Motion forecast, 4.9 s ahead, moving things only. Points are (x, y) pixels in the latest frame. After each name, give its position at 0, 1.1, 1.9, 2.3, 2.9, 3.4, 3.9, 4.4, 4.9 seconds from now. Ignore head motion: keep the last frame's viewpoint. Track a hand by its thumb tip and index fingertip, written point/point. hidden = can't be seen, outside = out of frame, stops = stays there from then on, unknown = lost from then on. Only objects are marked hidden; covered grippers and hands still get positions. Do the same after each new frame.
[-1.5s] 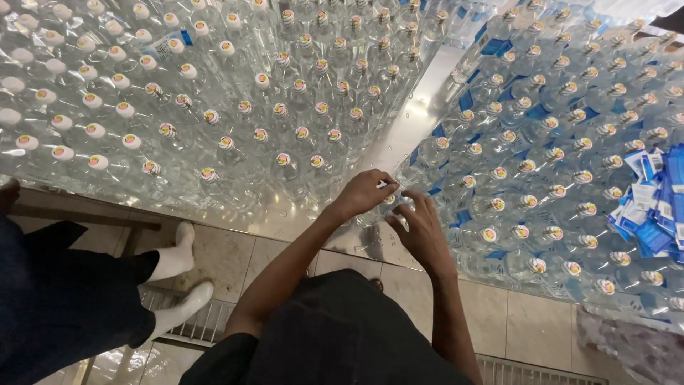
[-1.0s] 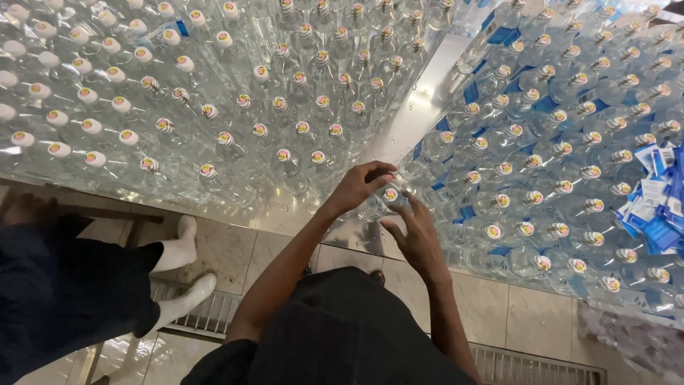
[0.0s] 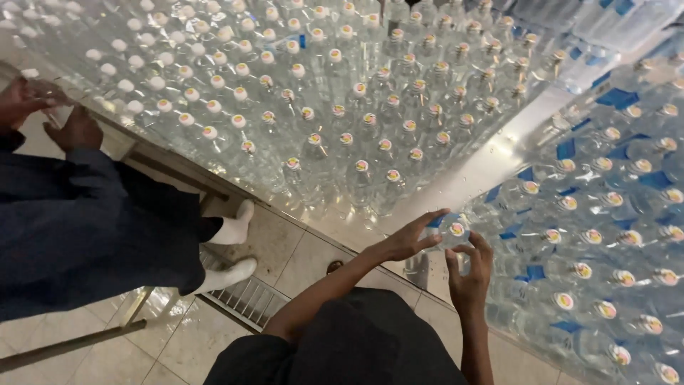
clear capped water bottle: (449, 232) (447, 234) (452, 232) (454, 241) (512, 275) (535, 262) stops
clear water bottle with blue label: (513, 196) (513, 196) (513, 196) (513, 196) (513, 196) (508, 206) (499, 173) (543, 128) (575, 115)
blue and white label sleeve: (440, 227) (437, 230) (434, 236) (434, 241) hidden hidden hidden hidden hidden
left hand: (443, 237)/(450, 210) (429, 225)/(432, 220) (425, 222)/(427, 223) (427, 219)/(431, 223) (478, 282)/(478, 253) (472, 247)/(465, 217) (493, 197)/(474, 167) (529, 155)/(511, 128) (532, 146)/(527, 123)
right hand: (449, 252)/(455, 249) (440, 252)/(470, 233) (437, 252)/(468, 234) (416, 251)/(448, 241) (490, 319)/(495, 324) outside/(650, 383) outside outside outside

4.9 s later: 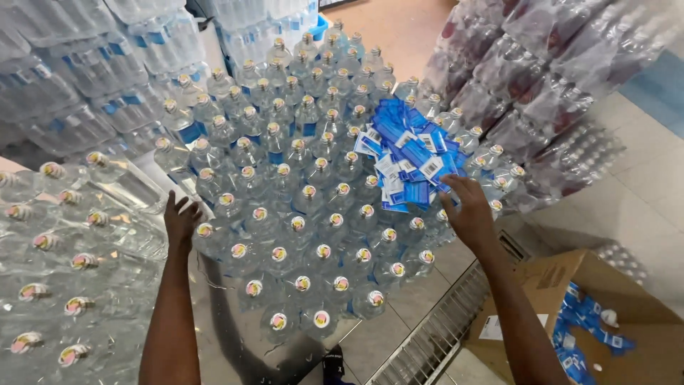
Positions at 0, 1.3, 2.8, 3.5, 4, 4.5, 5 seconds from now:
blue and white label sleeve: (445, 190) outside outside outside outside outside outside
left hand: (196, 203)/(171, 191) (168, 378)/outside outside outside outside (177, 383)/(172, 381) (174, 380)/(172, 367)
right hand: (440, 194)/(440, 180) outside outside/(205, 361) outside outside outside outside

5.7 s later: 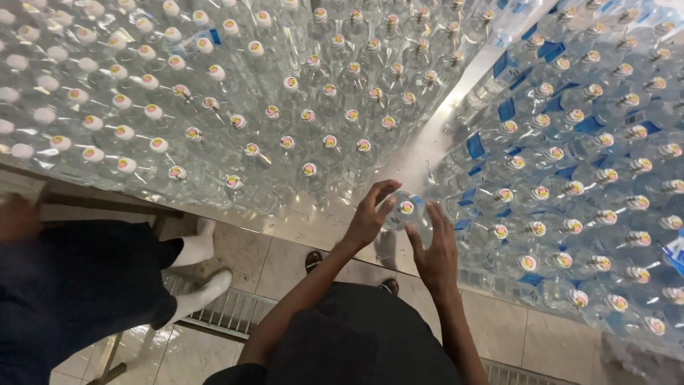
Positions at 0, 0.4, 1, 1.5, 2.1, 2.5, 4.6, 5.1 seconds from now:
clear capped water bottle: (402, 214) (405, 214) (402, 213) (403, 211) (402, 212) (398, 216) (429, 211) (429, 211)
blue and white label sleeve: (407, 204) (402, 216) (394, 217) (391, 210) (387, 212) (383, 215) (415, 208) (415, 208)
left hand: (395, 198)/(400, 183) (398, 208)/(404, 188) (386, 207)/(398, 189) (381, 218)/(383, 210) (381, 216)/(381, 211) (379, 225)/(377, 208) unknown
right hand: (405, 228)/(427, 202) (395, 229)/(428, 197) (389, 230)/(421, 201) (389, 230)/(422, 199) (407, 251)/(443, 223) (396, 236)/(400, 214) (470, 260)/(460, 252) (442, 260)/(435, 252)

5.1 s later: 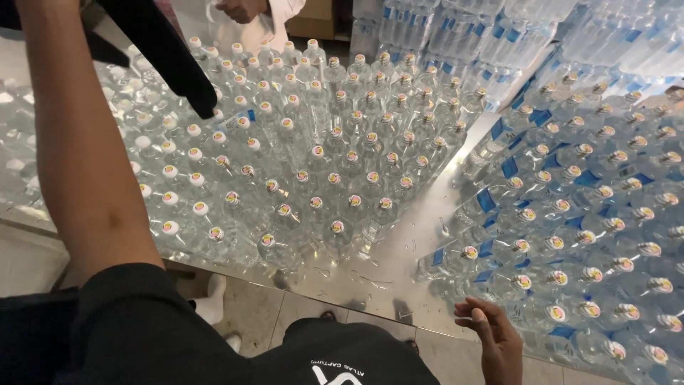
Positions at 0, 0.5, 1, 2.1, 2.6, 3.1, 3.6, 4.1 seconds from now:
clear capped water bottle: (451, 261) (451, 261) (451, 261) (456, 243) (484, 167) (498, 158) stops
clear capped water bottle: (470, 111) (470, 111) (470, 111) (470, 111) (470, 111) (466, 119) (474, 124) (563, 107)
blue and white label sleeve: (437, 259) (437, 259) (437, 259) (442, 243) (477, 172) (492, 166) stops
right hand: (476, 310)/(467, 302) (481, 313)/(471, 305) (537, 309)/(523, 301) (554, 271)/(548, 254) outside outside outside outside

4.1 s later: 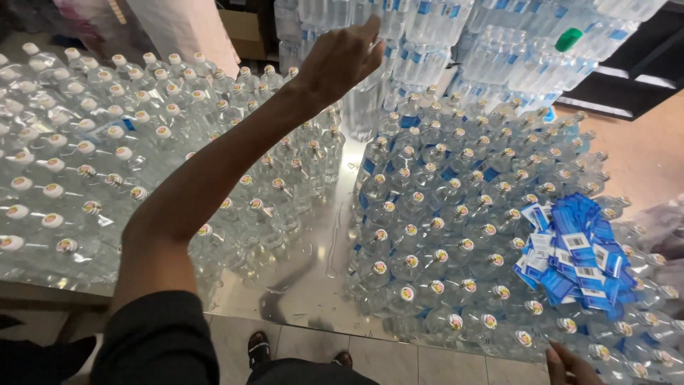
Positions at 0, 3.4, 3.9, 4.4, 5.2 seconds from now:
clear capped water bottle: (362, 98) hidden hidden hidden (320, 253)
blue and white label sleeve: hidden hidden (286, 242) (280, 252) (271, 269)
left hand: (380, 45)/(378, 37) (36, 134)/(44, 125) (267, 237)/(273, 229) (282, 236)/(275, 273) (277, 260)/(268, 246)

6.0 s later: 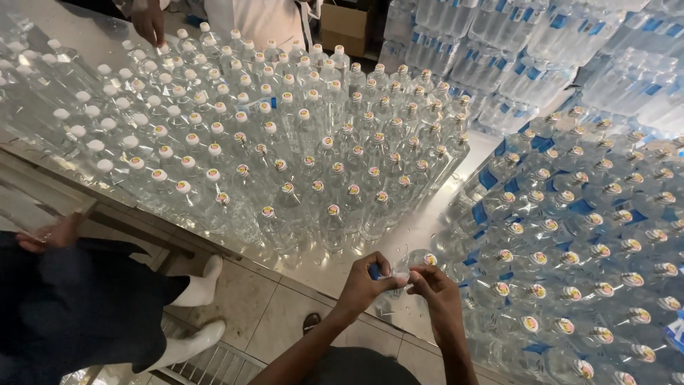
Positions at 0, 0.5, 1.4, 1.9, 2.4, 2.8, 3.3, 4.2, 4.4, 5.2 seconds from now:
blue and white label sleeve: (389, 277) (410, 298) (423, 293) (423, 266) (427, 261) (423, 262) (424, 265) (423, 268) (422, 268) (419, 272)
left hand: (406, 279)/(384, 277) (418, 314)/(390, 304) (416, 271)/(416, 265) (415, 256)/(417, 238) (434, 249)/(430, 251) (426, 246)/(427, 247) (432, 246)/(437, 246) (421, 248)/(431, 244) (421, 249)/(429, 245) (409, 251)/(423, 247)
right hand: (412, 274)/(409, 271) (419, 302)/(419, 293) (443, 290)/(450, 280) (451, 270)/(449, 262) (439, 260)/(440, 255) (435, 261)/(439, 253) (431, 271)/(431, 264) (408, 285)/(413, 279) (408, 287)/(415, 282) (423, 287)/(445, 270)

